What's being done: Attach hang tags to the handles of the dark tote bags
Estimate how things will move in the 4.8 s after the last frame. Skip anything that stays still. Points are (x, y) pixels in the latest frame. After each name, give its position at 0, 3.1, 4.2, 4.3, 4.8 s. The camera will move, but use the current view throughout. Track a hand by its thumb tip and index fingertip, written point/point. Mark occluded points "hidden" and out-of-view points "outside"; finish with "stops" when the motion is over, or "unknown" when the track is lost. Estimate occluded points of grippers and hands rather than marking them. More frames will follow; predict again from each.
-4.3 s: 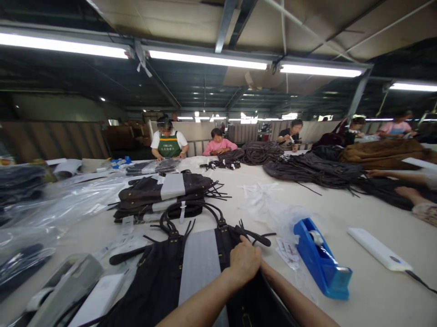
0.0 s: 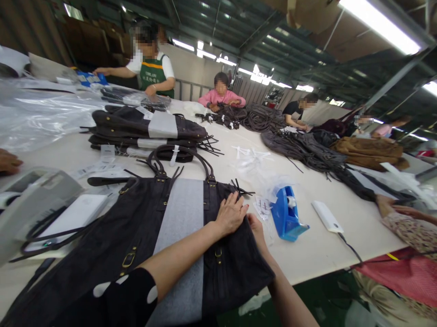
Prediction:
left hand: (247, 209)/(244, 200) (115, 280)/(124, 253) (103, 178)/(108, 180) (97, 172)/(105, 169) (103, 174)/(115, 171)

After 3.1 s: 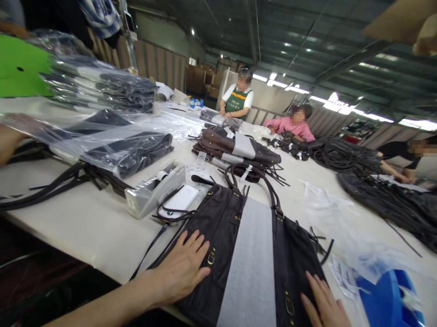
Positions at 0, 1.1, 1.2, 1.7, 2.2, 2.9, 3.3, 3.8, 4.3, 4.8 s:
white paper hang tag: hidden hidden hidden hidden hidden hidden hidden hidden (204, 159) (205, 148)
left hand: (210, 264)/(213, 244) (208, 177)/(208, 179) (201, 170)/(204, 169) (197, 171)/(202, 171) (198, 161)/(199, 162) (198, 169)/(201, 169) (200, 170)/(202, 170) (201, 166)/(204, 166) (207, 158)/(209, 157) (209, 142)/(211, 143)

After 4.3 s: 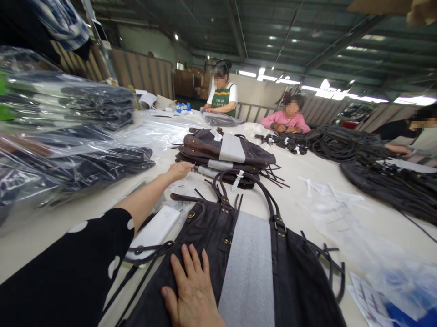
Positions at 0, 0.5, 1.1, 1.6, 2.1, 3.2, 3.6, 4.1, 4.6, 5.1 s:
white paper hang tag: (187, 171) (184, 159) (202, 189) (205, 270) (209, 280) (212, 301) (218, 294) (216, 306) (217, 311) (221, 293)
left hand: (190, 169)/(194, 167) (188, 152)/(191, 152) (210, 183)/(213, 176) (226, 258)/(226, 254) (232, 268)/(226, 268) (230, 289)/(220, 287) (235, 277)/(224, 279) (232, 286)/(226, 289) (223, 301)/(218, 301) (210, 232)/(217, 235)
right hand: (166, 291)/(172, 257) (164, 292)/(172, 258) (207, 251)/(208, 234) (231, 238)/(226, 236) (239, 250)/(234, 252) (234, 270)/(231, 261) (236, 259)/(231, 260) (269, 244)/(259, 241) (249, 236)/(248, 236) (230, 222)/(230, 226)

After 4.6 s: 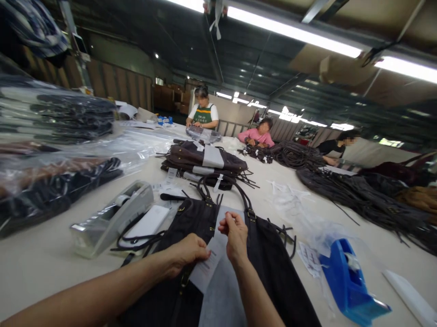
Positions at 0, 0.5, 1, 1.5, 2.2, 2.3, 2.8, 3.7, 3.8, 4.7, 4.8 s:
white paper hang tag: (207, 265) (208, 261) (210, 244) (208, 240) (207, 236) (210, 237) (206, 233) (207, 228) (204, 225) (211, 229) (212, 228)
left hand: (211, 258)/(207, 259) (199, 218)/(204, 221) (208, 205)/(206, 203) (205, 202)/(210, 199) (201, 202)/(203, 204) (200, 201)/(202, 203) (201, 202)/(200, 205) (206, 209)/(207, 213) (206, 209)/(208, 211) (209, 214)/(209, 216) (208, 214)/(208, 216)
right hand: (228, 213)/(227, 216) (214, 209)/(214, 213) (217, 207)/(215, 210) (210, 201)/(209, 202) (208, 211)/(209, 205) (207, 215)/(209, 207) (211, 224)/(213, 216) (214, 207)/(213, 216) (210, 215)/(212, 215) (215, 211)/(213, 212) (214, 212)/(213, 211)

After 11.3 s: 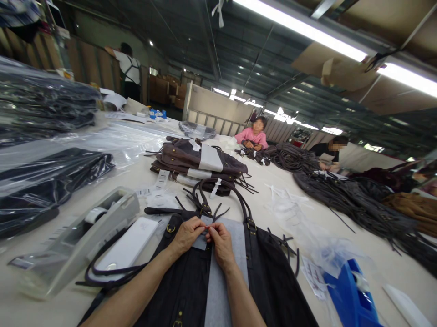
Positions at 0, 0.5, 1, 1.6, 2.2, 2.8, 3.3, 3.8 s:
white paper hang tag: (202, 236) (202, 236) (202, 237) (202, 239) (204, 235) (189, 262) stops
left hand: (205, 226)/(206, 231) (204, 228)/(205, 233) (204, 228)/(206, 234) (204, 229)/(204, 236) (196, 235)/(202, 219) (203, 233)/(209, 223) (203, 241)/(208, 226) (203, 239)/(209, 225)
right hand: (210, 227)/(210, 229) (211, 226)/(211, 228) (209, 227)/(209, 229) (208, 228)/(207, 230) (209, 234)/(213, 225) (195, 252)/(201, 243) (300, 250)/(297, 251) (317, 277)/(319, 280)

